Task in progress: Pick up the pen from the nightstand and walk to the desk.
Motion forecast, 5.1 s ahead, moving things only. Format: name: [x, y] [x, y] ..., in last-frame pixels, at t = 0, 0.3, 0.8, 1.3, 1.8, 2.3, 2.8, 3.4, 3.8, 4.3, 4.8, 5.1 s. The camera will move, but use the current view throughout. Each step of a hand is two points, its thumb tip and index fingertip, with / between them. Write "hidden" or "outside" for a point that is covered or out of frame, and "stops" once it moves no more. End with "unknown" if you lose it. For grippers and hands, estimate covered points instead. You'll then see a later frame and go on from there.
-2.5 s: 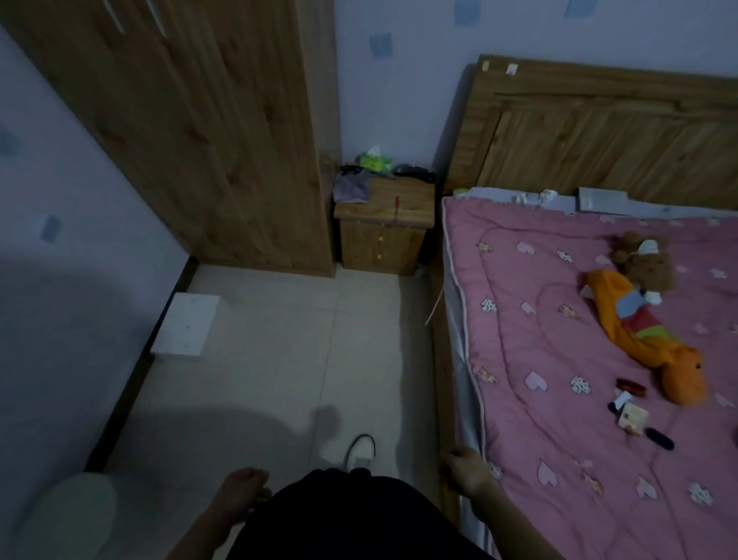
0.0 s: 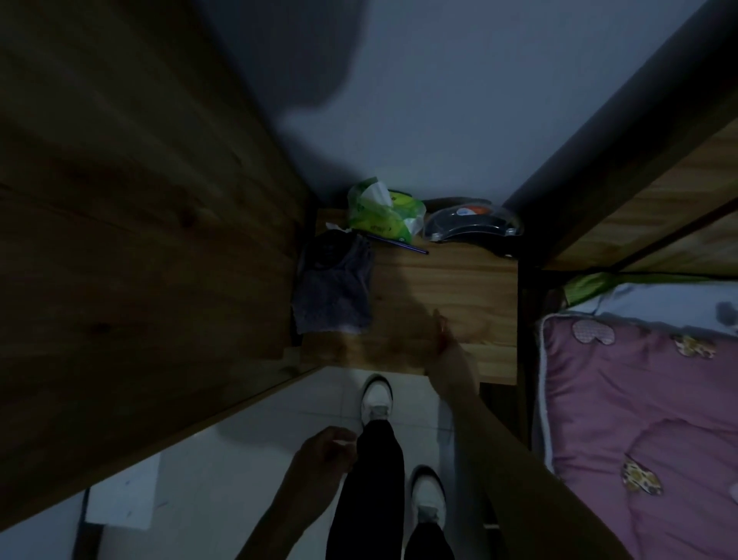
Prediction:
red pen: [443, 336] [475, 388] outside outside outside outside outside outside outside hidden hidden hidden
left hand: [351, 449]/[359, 445] [357, 492]/[369, 490] outside outside outside outside outside outside unknown
right hand: [438, 350]/[440, 331] [467, 407]/[458, 425] outside outside outside outside outside outside outside unknown

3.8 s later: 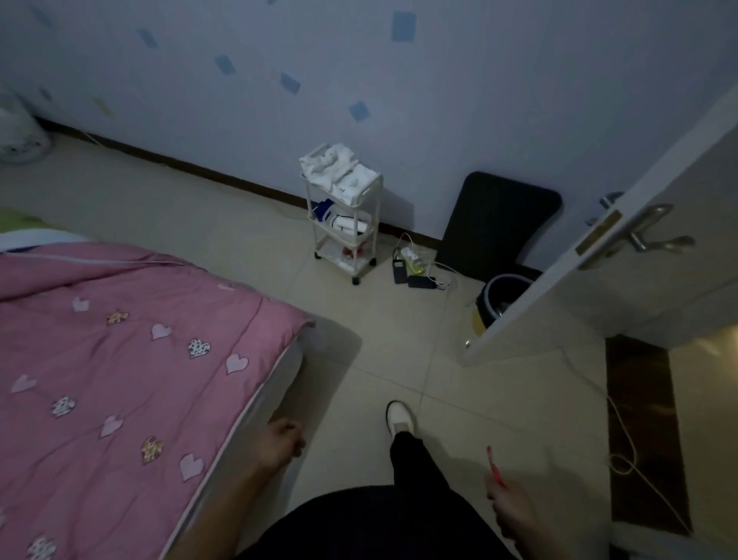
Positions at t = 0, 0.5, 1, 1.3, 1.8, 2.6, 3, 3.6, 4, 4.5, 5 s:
red pen: [497, 475] [435, 292] [378, 215] [355, 181] [255, 118] [153, 76] [113, 62] outside outside outside outside
left hand: [295, 434]/[303, 438] [294, 374]/[301, 376] [265, 265]/[270, 268] [226, 211]/[233, 208] [179, 182]/[185, 178] [56, 127]/[61, 122] [18, 105]/[21, 102] outside outside outside outside
right hand: [486, 478]/[489, 505] [429, 298]/[435, 307] [376, 220]/[380, 227] [354, 186]/[359, 194] [255, 125]/[259, 126] [149, 80]/[155, 85] [114, 69]/[113, 64] outside outside outside outside

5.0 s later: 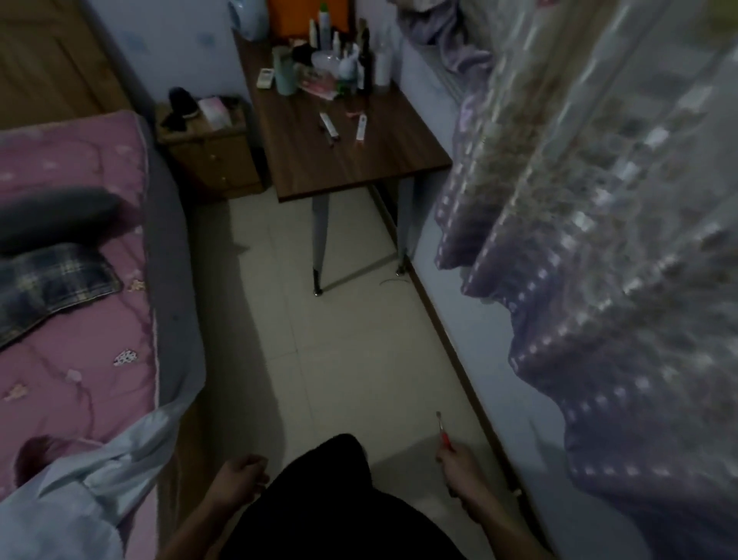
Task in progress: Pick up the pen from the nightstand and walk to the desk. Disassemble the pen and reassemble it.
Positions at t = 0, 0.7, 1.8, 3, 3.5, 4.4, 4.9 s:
red pen: [446, 442] [451, 284] [349, 116] [336, 119] [341, 112] [347, 104] [323, 108]
left hand: [260, 469]/[266, 475] [312, 273]/[316, 278] [339, 129]/[343, 128] [335, 114]/[333, 132] [340, 113]/[334, 123] [345, 100]/[342, 112] [320, 104]/[319, 119]
right hand: [440, 443]/[435, 465] [444, 283]/[444, 290] [343, 117]/[341, 126] [332, 110]/[337, 117] [337, 103]/[339, 108] [338, 99]/[345, 107] [374, 56]/[381, 63]

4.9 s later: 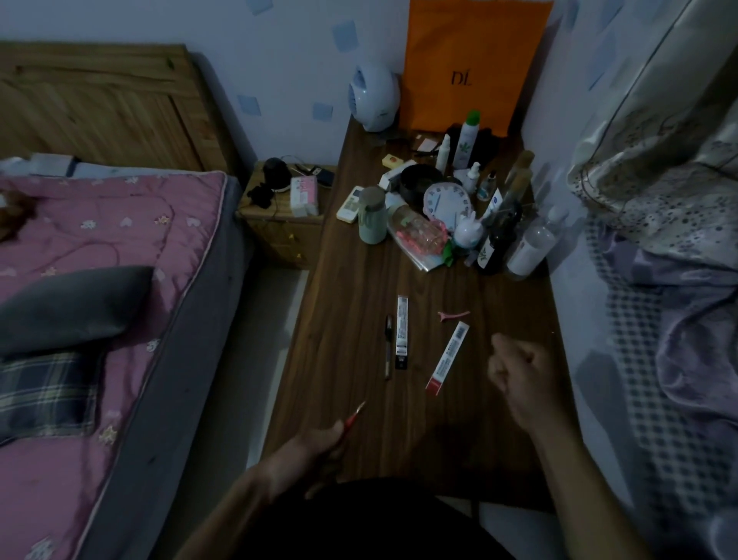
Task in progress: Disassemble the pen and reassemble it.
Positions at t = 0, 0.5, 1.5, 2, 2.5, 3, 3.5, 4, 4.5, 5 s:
red pen: [348, 424] [358, 408] [370, 419] [381, 406] stops
left hand: [345, 415]/[329, 452] [358, 409]/[346, 445] [371, 418]/[368, 451] [379, 410]/[372, 440] [381, 406]/[379, 433] [373, 402]/[371, 434] [376, 400]/[367, 431] [374, 404]/[369, 435] stops
right hand: [496, 336]/[502, 370] [420, 424]/[438, 438] [427, 424]/[441, 427] [401, 384]/[397, 390] [387, 381]/[385, 382] [387, 382]/[378, 378] [383, 383]/[383, 385] [383, 383]/[380, 379] [383, 391]/[378, 387] [383, 385]/[383, 389]

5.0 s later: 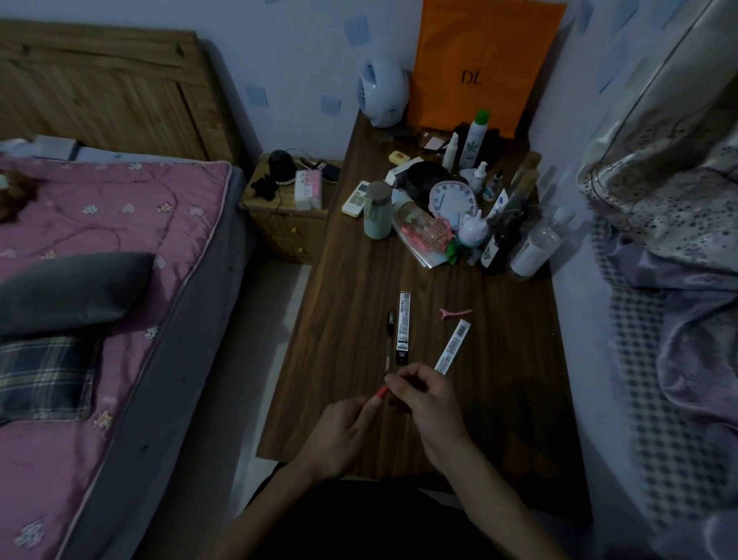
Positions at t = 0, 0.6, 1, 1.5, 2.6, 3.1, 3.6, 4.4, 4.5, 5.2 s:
red pen: [381, 394] [383, 397] [386, 397] [387, 397] [371, 401] [375, 409] [385, 413] [394, 392] [393, 390] [386, 392]
small metal pen tip: hidden hidden hidden hidden [435, 389] [457, 431] [458, 433] hidden hidden hidden
left hand: [379, 396]/[372, 428] [381, 399]/[378, 427] [383, 400]/[373, 433] [385, 401]/[376, 433] [369, 405]/[356, 437] [376, 408]/[363, 443] [386, 415]/[371, 446] [394, 396]/[388, 428] [392, 394]/[391, 422] [384, 394]/[375, 427]
right hand: [387, 376]/[386, 380] [391, 381]/[386, 377] [394, 385]/[390, 385] [395, 383]/[391, 372] [427, 392]/[427, 387] [453, 430]/[454, 428] [454, 434]/[454, 431] [403, 379]/[396, 382] [398, 376]/[388, 379] [421, 352]/[405, 358]

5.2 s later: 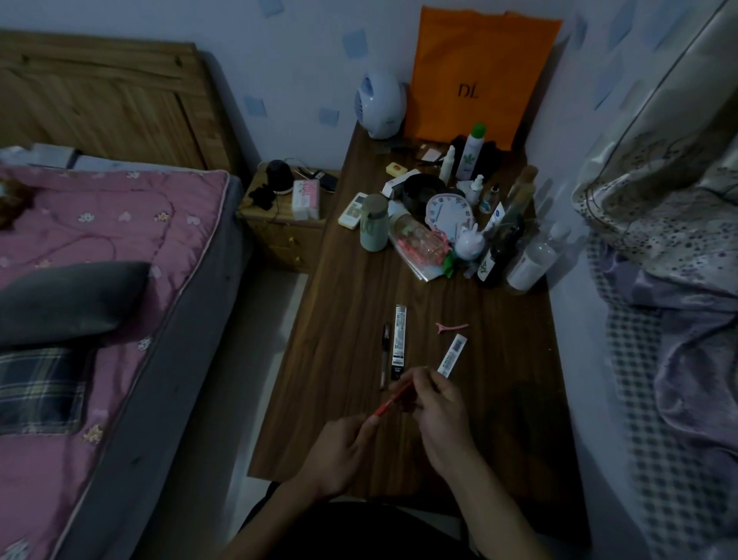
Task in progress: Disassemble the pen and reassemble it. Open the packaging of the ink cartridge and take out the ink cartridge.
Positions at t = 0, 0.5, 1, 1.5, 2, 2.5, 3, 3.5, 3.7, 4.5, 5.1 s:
red pen: [379, 412] [381, 408] [378, 406] [371, 408] [357, 403] [344, 412] [340, 412] [340, 410] [341, 410] [337, 447] [337, 447]
thin red ink cartridge: [401, 391] [406, 384] [413, 371] [434, 373] [416, 411] [405, 429] [408, 433] [408, 431] [408, 429] [435, 440] hidden
left hand: [377, 415]/[368, 448] [378, 413]/[366, 446] [375, 411]/[366, 444] [370, 411]/[363, 445] [361, 405]/[362, 438] [347, 414]/[339, 435] [346, 420]/[336, 441] [346, 421]/[335, 432] [347, 421]/[335, 426] [373, 391]/[369, 394] [374, 389]/[372, 396]
right hand: [416, 371]/[399, 378] [411, 369]/[394, 367] [407, 373]/[394, 369] [442, 357]/[423, 364] [410, 414]/[406, 420] [401, 427]/[402, 431] [398, 432]/[405, 427] [398, 432]/[406, 426] [400, 433]/[406, 425] [429, 375]/[442, 383] [442, 382]/[443, 382]

